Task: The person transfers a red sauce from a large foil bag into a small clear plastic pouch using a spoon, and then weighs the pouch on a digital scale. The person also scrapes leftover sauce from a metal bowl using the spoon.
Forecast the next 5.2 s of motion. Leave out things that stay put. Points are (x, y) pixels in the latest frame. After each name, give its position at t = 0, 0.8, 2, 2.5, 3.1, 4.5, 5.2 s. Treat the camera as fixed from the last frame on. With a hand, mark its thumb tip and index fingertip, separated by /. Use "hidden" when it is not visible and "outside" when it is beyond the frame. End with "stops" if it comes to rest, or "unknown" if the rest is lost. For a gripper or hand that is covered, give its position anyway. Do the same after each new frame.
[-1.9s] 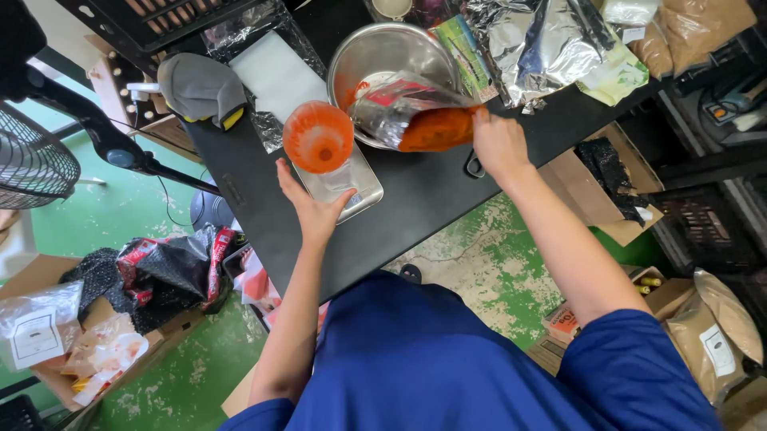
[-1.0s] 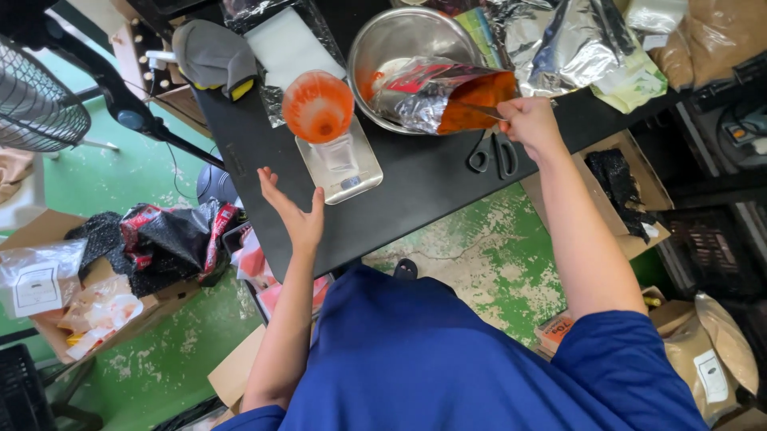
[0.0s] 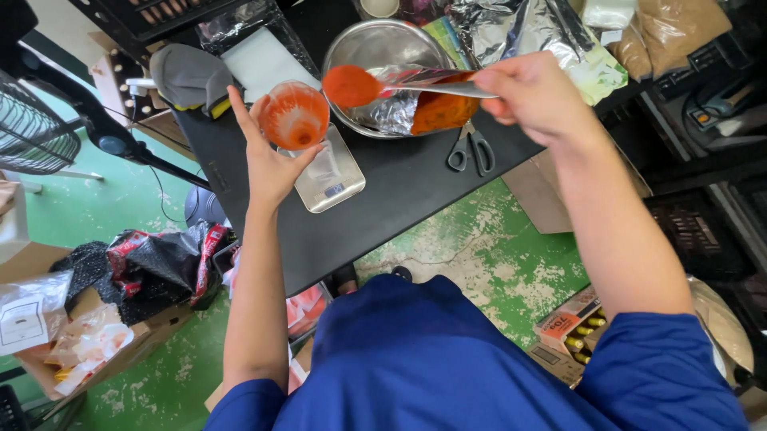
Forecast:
long metal spoon: (413, 86) (331, 134) hidden (464, 123) (451, 85) (345, 122) (468, 112)
red-stained plastic funnel: (294, 116) (293, 113) (282, 115) (282, 110) (289, 109) (305, 114) (282, 95)
left hand: (322, 139)/(229, 89) (320, 141)/(216, 84) (312, 146)/(195, 98) (314, 141)/(201, 93) (320, 134)/(210, 86) (340, 149)/(245, 110) (307, 123)/(194, 83)
right hand: (477, 78)/(465, 86) (377, 141)/(370, 139) (428, 107)/(427, 113) (502, 125)/(493, 131) (522, 80)/(513, 90) (396, 136)/(379, 121) (505, 111)/(503, 128)

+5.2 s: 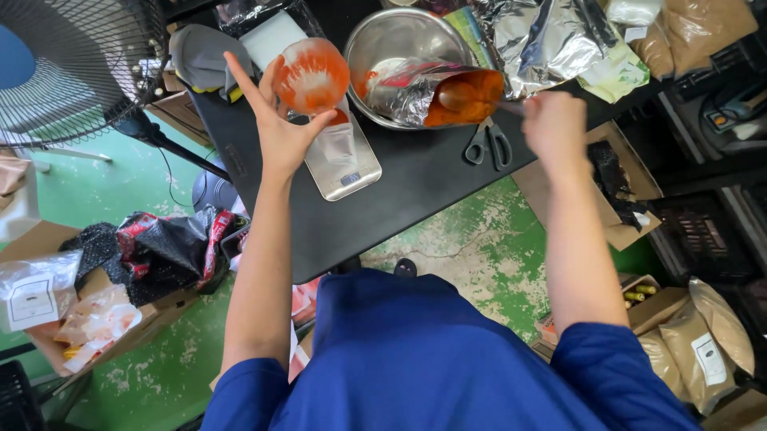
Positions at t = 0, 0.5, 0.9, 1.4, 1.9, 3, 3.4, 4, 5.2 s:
long metal spoon: (491, 103) (488, 109) (485, 114) (493, 80) (379, 93) (380, 84) (380, 84) (377, 83) (380, 91)
red-stained plastic funnel: (310, 77) (314, 88) (310, 84) (322, 84) stops
left hand: (334, 106)/(226, 60) (339, 117)/(234, 74) (340, 116)/(227, 73) (346, 112)/(242, 64) (346, 116)/(242, 62) (339, 117)/(230, 65) (340, 115)/(231, 63) (341, 115)/(234, 63) (344, 117)/(238, 66)
right hand: (530, 103)/(526, 120) (450, 102)/(449, 120) (523, 125)/(514, 136) (568, 86)/(563, 112) (423, 88)/(429, 111) (432, 82)/(425, 104) (437, 79)/(427, 104) (432, 82)/(420, 95) (438, 89)/(424, 102)

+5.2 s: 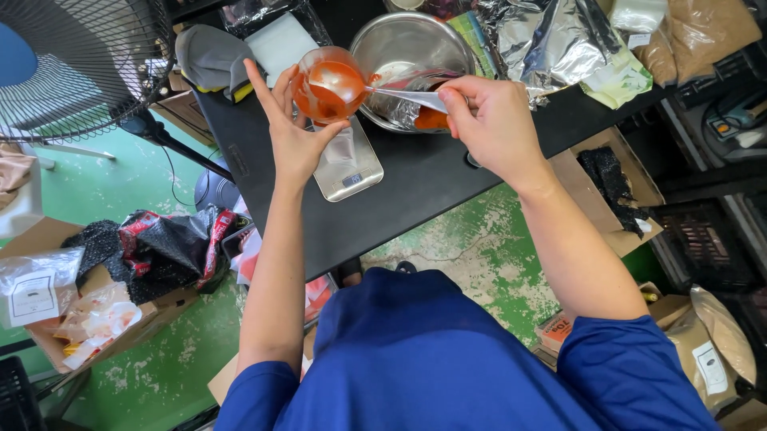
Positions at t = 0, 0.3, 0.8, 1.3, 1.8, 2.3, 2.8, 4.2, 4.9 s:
long metal spoon: (387, 92) (387, 92) (389, 93) (386, 103) (392, 89) (419, 81) (509, 140) hidden hidden
red-stained plastic funnel: (328, 85) (328, 85) (331, 83) (331, 83) (326, 84) (324, 87) (350, 22) (380, 64) (380, 64)
small clear plastic pouch: (340, 146) (340, 146) (340, 146) (340, 146) (340, 146) (340, 146) (340, 146) (322, 158) (322, 127)
left hand: (350, 117)/(246, 66) (349, 118)/(245, 66) (351, 116)/(246, 63) (351, 118)/(245, 64) (348, 117)/(240, 65) (346, 118)/(242, 69) (356, 59)/outside (310, 133)/(315, 131) (293, 95)/(301, 102)
right hand: (444, 92)/(430, 104) (443, 91)/(429, 105) (445, 93)/(432, 104) (440, 102)/(425, 120) (451, 94)/(437, 109) (495, 93)/(477, 96) (568, 154)/(550, 181) (307, 133)/(313, 131) (341, 112)/(347, 115)

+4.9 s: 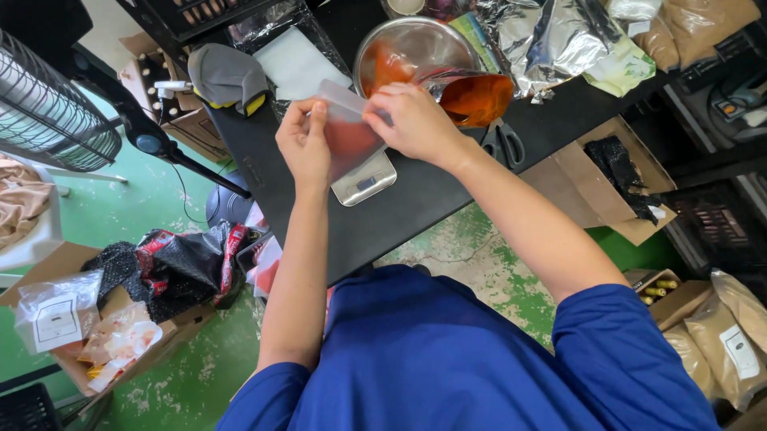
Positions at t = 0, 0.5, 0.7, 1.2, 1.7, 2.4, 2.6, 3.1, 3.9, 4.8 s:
small clear plastic pouch: (348, 132) (264, 133) (240, 108) (253, 109) stops
small clear plastic pouch: hidden hidden hidden hidden (302, 74) (348, 96) (355, 111) (373, 123) (392, 141) (441, 153)
left hand: (319, 102)/(326, 109) (223, 112)/(229, 115) (218, 125)/(222, 125) (322, 122)/(325, 127) (324, 105)/(317, 95) (359, 134)/(363, 128) (362, 140)/(366, 137) (387, 149)/(391, 148) (389, 131)/(380, 118) (370, 156)/(379, 150)
right hand: (365, 116)/(370, 119) (401, 149)/(405, 154) (397, 155)/(400, 159) (372, 150)/(374, 160) (369, 146)/(366, 151) (359, 121)/(354, 137) (366, 130)/(360, 143) (392, 141)/(386, 151) (414, 153)/(406, 147) (482, 175)/(480, 134)

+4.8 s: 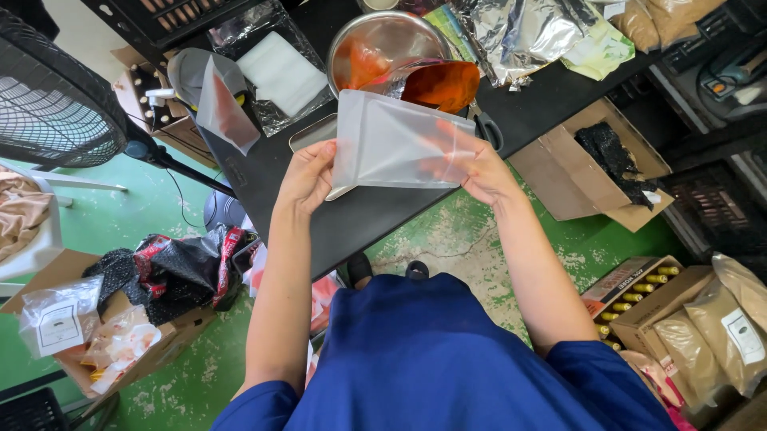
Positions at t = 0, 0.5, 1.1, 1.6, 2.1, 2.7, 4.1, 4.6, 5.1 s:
long metal spoon: hidden hidden hidden hidden hidden hidden hidden (472, 86) (565, 166)
red-stained plastic funnel: (363, 63) (363, 63) (363, 63) (363, 63) (363, 70) (349, 37) (323, 52) stops
small clear plastic pouch: (401, 141) (421, 142) (412, 146) (316, 193) (274, 196) (341, 134) (329, 143) stops
left hand: (334, 147)/(343, 141) (354, 140)/(337, 131) (340, 133)/(348, 139) (339, 185)/(328, 151) (311, 179)/(279, 148) (374, 121)/(328, 73) (347, 147)/(289, 103) (382, 173)/(365, 150) (456, 73)/(465, 68)
right hand: (440, 160)/(437, 119) (456, 165)/(457, 125) (451, 163)/(449, 132) (338, 143)/(346, 141) (356, 75)/(367, 57) (368, 82)/(376, 75) (458, 91)/(464, 96) (505, 103)/(507, 103) (617, 198)/(611, 192)

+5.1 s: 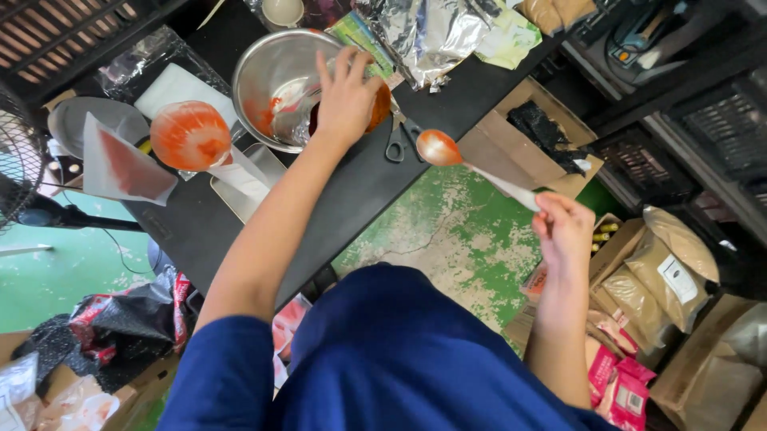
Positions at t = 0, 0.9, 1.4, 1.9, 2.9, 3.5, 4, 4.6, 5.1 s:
long metal spoon: (485, 175) (372, 106) (345, 113) (309, 129) stops
red-stained plastic funnel: (191, 135) (191, 135) (191, 135) (191, 135) (200, 159) (220, 158) stops
large foil bag with red contents: (336, 110) (292, 55) (279, 49) (344, 22) (273, 59) (247, 74) (225, 76) (214, 82) (211, 84)
left hand: (365, 94)/(372, 88) (219, 22)/(231, 18) (214, 95)/(206, 80) unknown
right hand: (538, 198)/(532, 192) (399, 113)/(398, 116) (364, 109)/(371, 111) (392, 76)/(383, 73) (328, 76)/(332, 57) (310, 79)/outside (291, 72)/outside (272, 72)/outside (262, 72)/outside

